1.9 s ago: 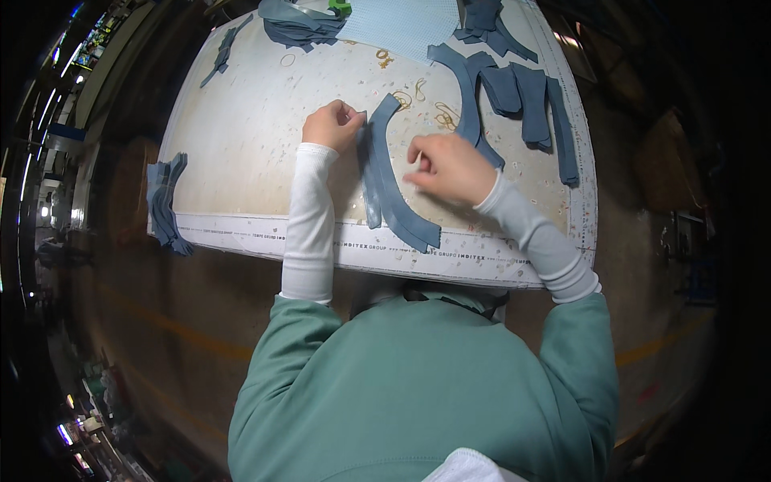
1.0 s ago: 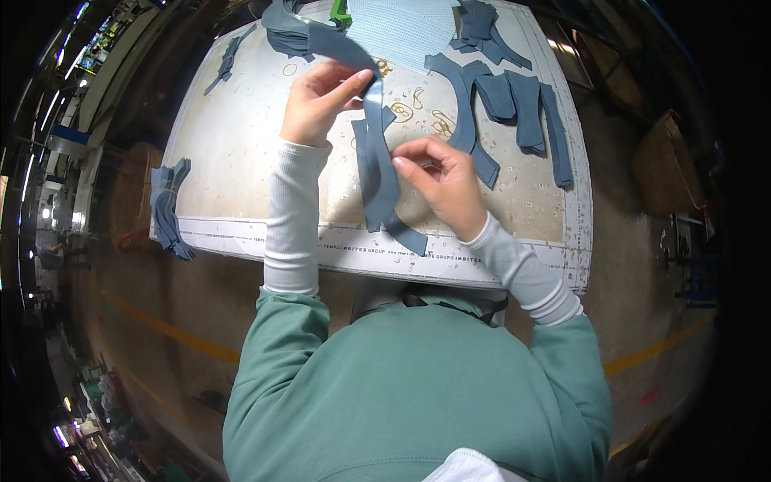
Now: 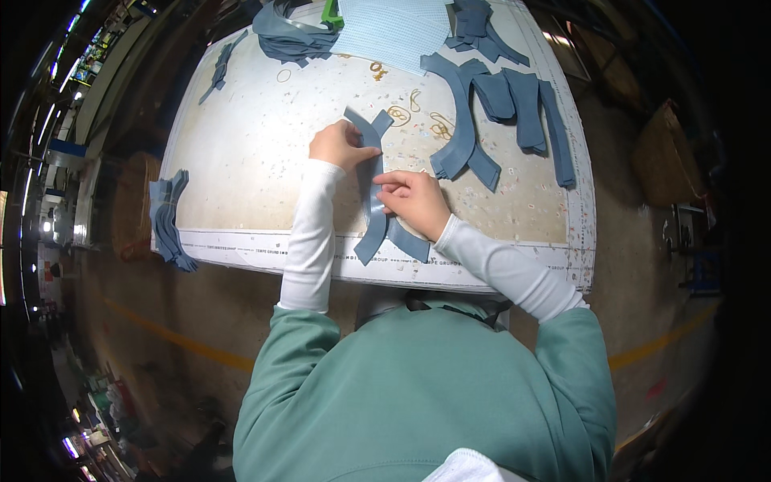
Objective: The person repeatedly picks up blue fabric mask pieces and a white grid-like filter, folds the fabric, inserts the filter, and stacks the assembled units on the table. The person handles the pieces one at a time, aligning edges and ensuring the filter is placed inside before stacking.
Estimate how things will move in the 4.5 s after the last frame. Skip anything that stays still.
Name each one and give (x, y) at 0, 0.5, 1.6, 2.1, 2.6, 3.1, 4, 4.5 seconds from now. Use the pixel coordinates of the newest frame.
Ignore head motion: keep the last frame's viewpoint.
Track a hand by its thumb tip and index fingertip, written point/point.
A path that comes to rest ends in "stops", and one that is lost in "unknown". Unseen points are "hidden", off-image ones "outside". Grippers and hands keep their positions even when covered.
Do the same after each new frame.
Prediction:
curved blue fabric strip: (372, 187) (378, 187) (462, 116) (465, 118) (461, 93) (465, 103) stops
curved blue fabric strip: (395, 229) (408, 226) (477, 154) (476, 155) (474, 156) hidden hidden (474, 148)
straight narrow blue fabric strip: (378, 202) (378, 202) (378, 202) (378, 202) (378, 202) (378, 202) (494, 92) (559, 124)
left hand: (374, 150)/(354, 140) (378, 133)/(365, 134) (441, 104)/(425, 110) (452, 113)/(442, 119) (440, 97)/(442, 95) (361, 103)/(346, 104) (477, 74)/(488, 75) (563, 159)/(570, 176)
right hand: (379, 197)/(376, 184) (386, 174)/(390, 158) (468, 125)/(470, 113) (467, 121)/(470, 111) (457, 103)/(463, 105) (430, 115)/(437, 109) (487, 50)/(482, 46) (545, 74)/(543, 70)

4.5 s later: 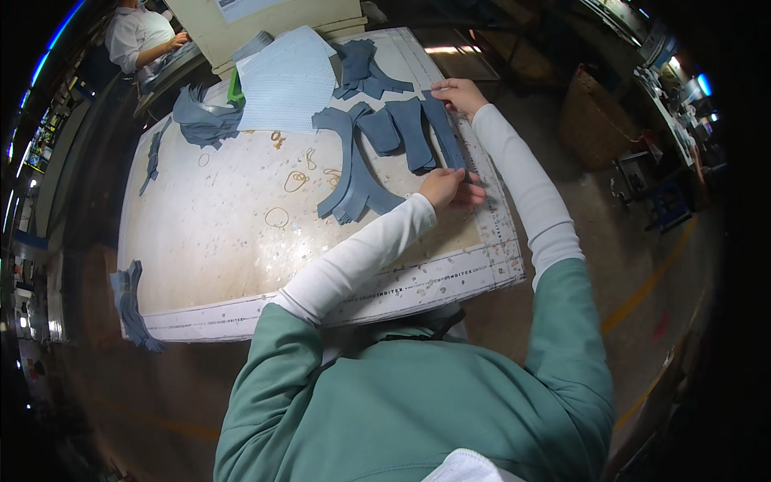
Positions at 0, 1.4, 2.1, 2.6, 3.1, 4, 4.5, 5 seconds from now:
curved blue fabric strip: hidden (356, 60) (277, 194) (241, 184) (131, 235) (329, 282) stops
yellow rubber band: hidden hidden hidden (272, 202) (274, 218) hidden hidden hidden
left hand: (462, 166)/(474, 178) (299, 146)/(312, 141) (245, 134)/(285, 108) (212, 136)/(234, 131) (88, 191)/(105, 160) (301, 185)/(288, 174) (345, 184)/(335, 172) (344, 174)/(343, 168)
right hand: (431, 91)/(429, 89) (370, 26)/(359, 17) (294, 187)/(279, 164) (280, 224)/(279, 214) (320, 232)/(321, 227) (369, 149)/(367, 144) (370, 176)/(373, 166) (367, 157)/(374, 158)

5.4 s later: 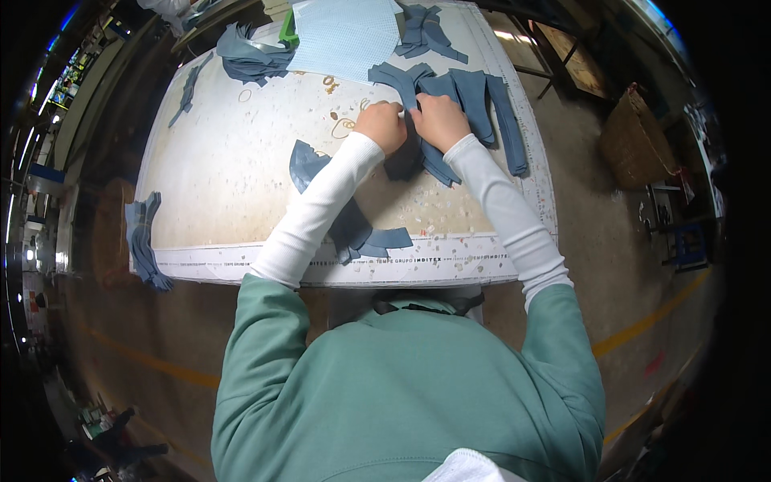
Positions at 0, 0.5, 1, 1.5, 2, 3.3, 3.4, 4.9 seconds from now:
wide blue fabric panel: (352, 223) (352, 223) (361, 192) (297, 224) (309, 216) (293, 205) (299, 205) (386, 136)
wide blue fabric panel: hidden hidden (348, 212) (346, 210) (342, 211) (311, 204) (315, 204) (395, 140)
short tapered blue fabric piece: hidden hidden hidden hidden hidden (356, 137) (358, 143) (440, 95)
left hand: (398, 119)/(402, 113) (313, 142)/(305, 143) (306, 188)/(318, 197) (271, 210)/(295, 191) (314, 213)/(329, 200) (318, 214)/(315, 188) (321, 212)/(318, 187) (379, 115)/(397, 113)
right hand: (411, 112)/(422, 112) (371, 194)/(372, 168) (382, 214)/(380, 195) (358, 215)/(364, 181) (360, 202)/(357, 184) (369, 149)/(372, 133) (378, 146)/(379, 127) (410, 124)/(414, 121)

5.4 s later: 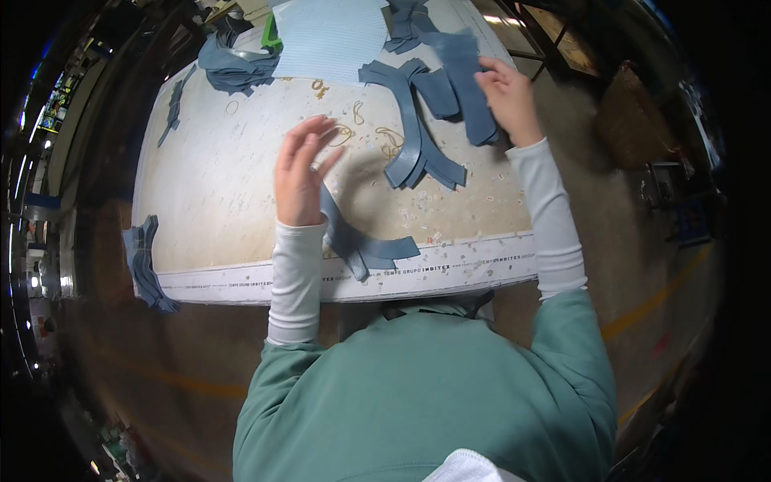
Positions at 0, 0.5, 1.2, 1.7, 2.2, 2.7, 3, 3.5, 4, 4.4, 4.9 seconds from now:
curved blue fabric strip: (364, 245) (364, 245) (364, 245) (364, 245) (364, 245) (338, 229) (351, 230) (404, 222) (396, 221) stops
curved blue fabric strip: hidden (334, 254) (334, 254) (334, 254) (334, 254) (334, 254) (334, 254) (332, 241) (344, 188) (365, 201) (387, 216)
straight narrow blue fabric strip: (341, 235) (341, 235) (386, 190) (508, 100) (509, 115) stops
wide blue fabric panel: (467, 87) (472, 111) (473, 102) stops
wide blue fabric panel: (472, 89) (473, 113) hidden hidden hidden hidden hidden hidden hidden hidden hidden
left hand: (312, 137)/(319, 118) (304, 176)/(286, 180) (402, 139)/(418, 151) (515, 135)/(530, 147) (467, 167)/(480, 170) (276, 170)/(276, 168) (374, 206)/(384, 194) (332, 207)/(327, 196) (348, 196)/(337, 175) (325, 171)/(314, 157) (326, 196)/(322, 188)
right hand: (474, 75)/(476, 61) (461, 87)/(462, 75) (410, 134)/(411, 124) (501, 49)/(494, 41) (496, 60)/(492, 53) (393, 251)/(388, 231) (402, 226)/(400, 214) (475, 232)/(474, 226) (377, 228)/(369, 189) (383, 245)/(367, 229) (422, 235)/(420, 216)

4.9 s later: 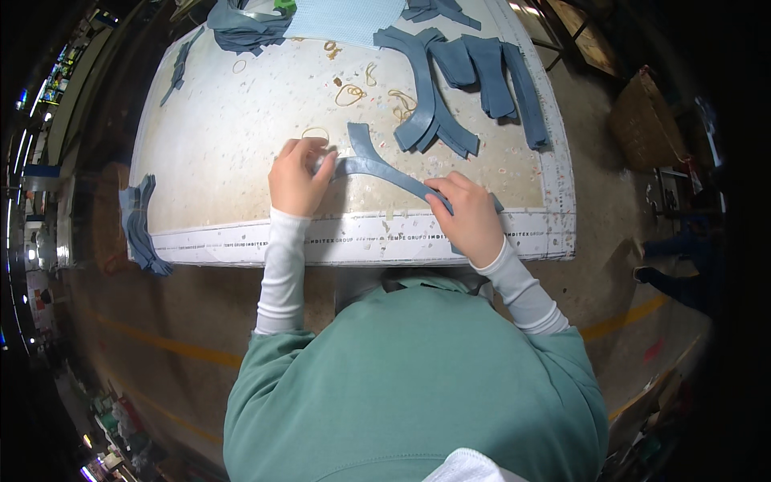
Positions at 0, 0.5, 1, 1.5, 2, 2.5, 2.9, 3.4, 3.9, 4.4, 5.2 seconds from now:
curved blue fabric strip: (392, 174) (395, 192) (419, 73) (429, 100) (440, 110) stops
curved blue fabric strip: (395, 177) (397, 196) (423, 70) (427, 87) (420, 80) stops
bundle of blue fabric pieces: hidden hidden outside outside outside outside outside outside (445, 4) (340, 98) (269, 123)
yellow rubber band: hidden hidden hidden hidden hidden hidden hidden hidden hidden (313, 83) (297, 142)
yellow rubber band: (316, 136) (316, 136) (316, 136) (316, 136) (316, 130) (316, 124) (323, 62) hidden hidden hidden hidden
small bunch of yellow rubber bands: (402, 105) (402, 105) (402, 105) (402, 105) (402, 105) (390, 108) (352, 69) (327, 59) stops
left hand: (332, 155)/(328, 148) (380, 204)/(399, 197) (401, 28)/(400, 32) (406, 89)/(404, 87) (370, 96)/(373, 82) (321, 131)/(314, 127) (327, 65)/(325, 57) (345, 81)/(347, 75) (357, 88)/(358, 84) (280, 64)/(336, 41) (224, 88)/(248, 68)
right hand: (430, 202)/(429, 183) (408, 208)/(409, 196) (422, 87)/(422, 69) (431, 98)/(437, 92) (465, 55)/(469, 45) (403, 119)/(400, 110) (359, 69)/(354, 63) (447, 5)/outside outside (355, 97)/(342, 81) (328, 182)/(324, 167)

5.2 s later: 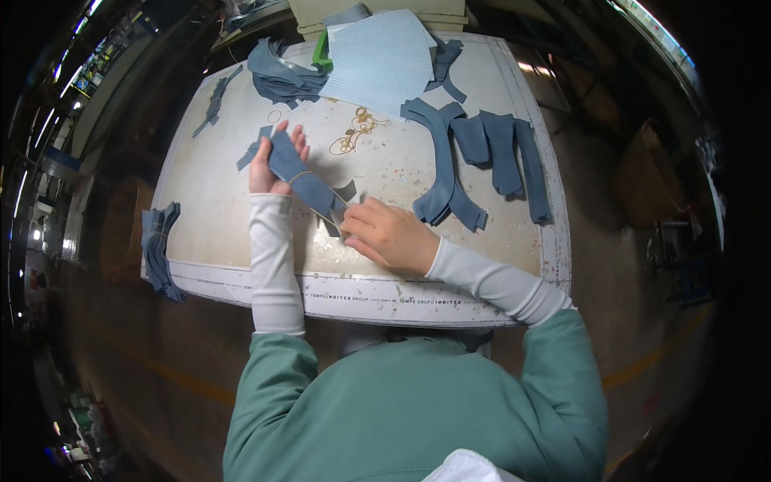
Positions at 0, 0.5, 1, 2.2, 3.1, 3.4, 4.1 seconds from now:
bundle of blue fabric pieces: (304, 183) (285, 182) (267, 206) (341, 232) (367, 222) (366, 234) (366, 234)
wide blue fabric panel: hidden hidden hidden hidden (382, 214) (388, 219) (396, 192)
yellow rubber band: (328, 205) (345, 212) (335, 233) hidden hidden hidden hidden
left hand: (261, 136)/(285, 121) (231, 137)/(250, 117) (194, 150)/(209, 129) (297, 148)/(341, 148) (339, 169)/(331, 176) (348, 175)/(338, 180) (350, 166)/(347, 161)
right hand: (351, 244)/(349, 231) (400, 246)/(396, 240) (416, 281)/(404, 273) (409, 153)/(398, 135) (389, 194)/(394, 188) (382, 202)/(376, 186) (400, 189)/(401, 178)

